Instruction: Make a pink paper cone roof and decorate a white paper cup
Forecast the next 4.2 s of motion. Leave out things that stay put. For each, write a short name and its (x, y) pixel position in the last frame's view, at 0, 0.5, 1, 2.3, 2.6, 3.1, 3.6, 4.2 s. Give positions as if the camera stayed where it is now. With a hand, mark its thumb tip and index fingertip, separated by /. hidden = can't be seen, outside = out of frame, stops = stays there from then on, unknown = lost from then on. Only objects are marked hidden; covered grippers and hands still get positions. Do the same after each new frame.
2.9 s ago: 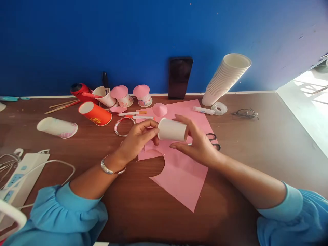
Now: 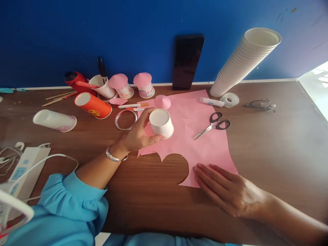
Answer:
white paper cup: (161, 124) (163, 128) (163, 131) (160, 136) stops
left hand: (165, 139)/(160, 112) (165, 141)/(163, 116) (164, 144)/(164, 119) (164, 152)/(164, 136) (167, 150)/(166, 131) (165, 151)/(168, 129) (159, 155)/(168, 125) (164, 151)/(170, 132)
right hand: (214, 190)/(199, 179) (217, 185)/(205, 176) (212, 185)/(205, 177) (182, 166)/(173, 153) (181, 170)/(170, 158) (186, 165)/(177, 163) (179, 149)/(185, 153) (182, 148)/(182, 152)

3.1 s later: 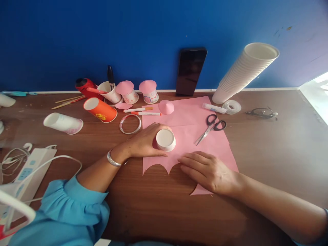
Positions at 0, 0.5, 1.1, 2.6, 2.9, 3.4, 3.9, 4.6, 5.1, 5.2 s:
black-handled scissors: (211, 127) (211, 127) (211, 127) (208, 132) (211, 131) (221, 130) (231, 129) stops
white marker with red tip: (150, 113) (150, 113) (150, 113) (150, 113) (150, 113) (150, 113) (144, 113) (184, 125) (173, 127) (173, 126)
red marker cap: (135, 113) (135, 113) (135, 113) (135, 113) (135, 113) (135, 113) (135, 113) (180, 107) (161, 124) (161, 123)
left hand: (168, 155)/(171, 134) (163, 160)/(171, 130) (167, 156)/(173, 137) (171, 152)/(172, 134) (171, 153)/(171, 134) (170, 152)/(172, 134) (169, 152)/(171, 132) (167, 153)/(172, 124) (164, 127)/(165, 122) (165, 126)/(165, 123)
right hand: (189, 171)/(181, 168) (182, 154)/(189, 158) (185, 153)/(185, 157) (208, 128)/(204, 129) (225, 130)/(214, 131) (208, 121)/(205, 126) (154, 112)/(152, 111) (182, 125)/(181, 121) (176, 129)/(172, 127) (177, 129)/(174, 126)

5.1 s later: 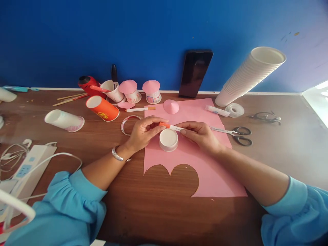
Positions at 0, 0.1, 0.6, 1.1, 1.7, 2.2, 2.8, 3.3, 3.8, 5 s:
white paper cup: (169, 140) (169, 140) (169, 140) (169, 140) (169, 140) (169, 140) (169, 140) (169, 140) (164, 127) (162, 122)
white marker with red tip: (177, 128) (177, 128) (190, 118) (195, 111) (195, 111) (195, 111) (194, 110) (194, 109) (194, 110) (206, 118)
red marker cap: (165, 124) (164, 124) (158, 117) (158, 122) (159, 122) (158, 122) (158, 122) (158, 122) hidden hidden
left hand: (167, 127)/(168, 123) (167, 127)/(168, 124) (160, 119)/(160, 119) (158, 122)/(161, 121) (157, 131)/(159, 122) (152, 118)/(154, 111) (150, 126)/(163, 122) (160, 151)/(180, 128) (158, 126)/(170, 123) (160, 125)/(168, 118)
right hand: (179, 130)/(175, 128) (180, 130)/(176, 127) (192, 118)/(189, 115) (196, 114)/(199, 112) (197, 113)/(198, 112) (196, 114)/(196, 112) (197, 113)/(195, 111) (198, 113)/(195, 111) (196, 114)/(198, 112) (203, 119)/(205, 120)

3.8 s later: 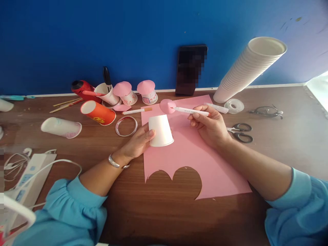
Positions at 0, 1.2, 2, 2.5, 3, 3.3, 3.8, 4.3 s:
white marker with red tip: (191, 111) (205, 123) (202, 122) (200, 122) (204, 129) (202, 147) (194, 149) (192, 151)
left hand: (154, 130)/(168, 125) (156, 128)/(165, 120) (172, 143)/(167, 126) (170, 140)/(165, 122) (162, 135)/(165, 119) (158, 130)/(165, 119) (165, 137)/(167, 122) (170, 141)/(169, 125)
right hand: (193, 114)/(195, 112) (200, 121)/(202, 122) (191, 117)/(190, 120) (191, 117)/(189, 120) (189, 125)/(187, 125) (182, 141)/(185, 140) (177, 140)/(175, 139) (175, 139)/(175, 140)

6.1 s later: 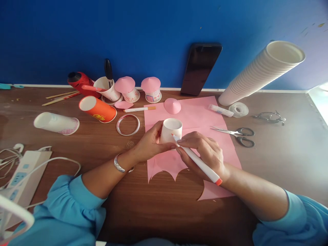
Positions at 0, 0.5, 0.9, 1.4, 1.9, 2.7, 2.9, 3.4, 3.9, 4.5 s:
white marker with red tip: (197, 160) (199, 158) (202, 154) (204, 151) (205, 152) (203, 153) (203, 154) (193, 170) (192, 164) (192, 164)
right hand: (180, 146)/(178, 145) (182, 144)/(181, 145) (185, 142)/(184, 142) (187, 140)/(186, 140) (187, 139)/(186, 140) (186, 141)/(186, 142) (186, 141)/(186, 143) (180, 156)/(176, 153) (181, 152)/(175, 145) (180, 152)/(175, 146)

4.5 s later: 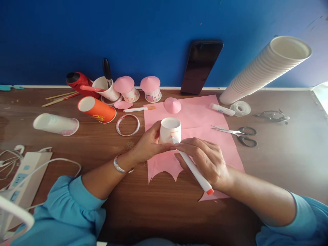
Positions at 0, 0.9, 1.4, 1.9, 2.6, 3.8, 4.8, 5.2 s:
white marker with red tip: (193, 165) (193, 166) (196, 162) (198, 159) (203, 158) (201, 160) (194, 167) (197, 162)
left hand: (178, 146)/(173, 127) (176, 146)/(172, 126) (173, 144)/(172, 124) (171, 143)/(171, 124) (169, 144)/(171, 122) (169, 144)/(171, 124) (176, 148)/(172, 127) (175, 147)/(173, 126)
right hand: (181, 153)/(175, 147) (181, 153)/(176, 149) (184, 149)/(181, 147) (185, 148)/(182, 144) (187, 144)/(184, 142) (186, 147)/(183, 145) (182, 154)/(176, 149) (183, 149)/(180, 145)

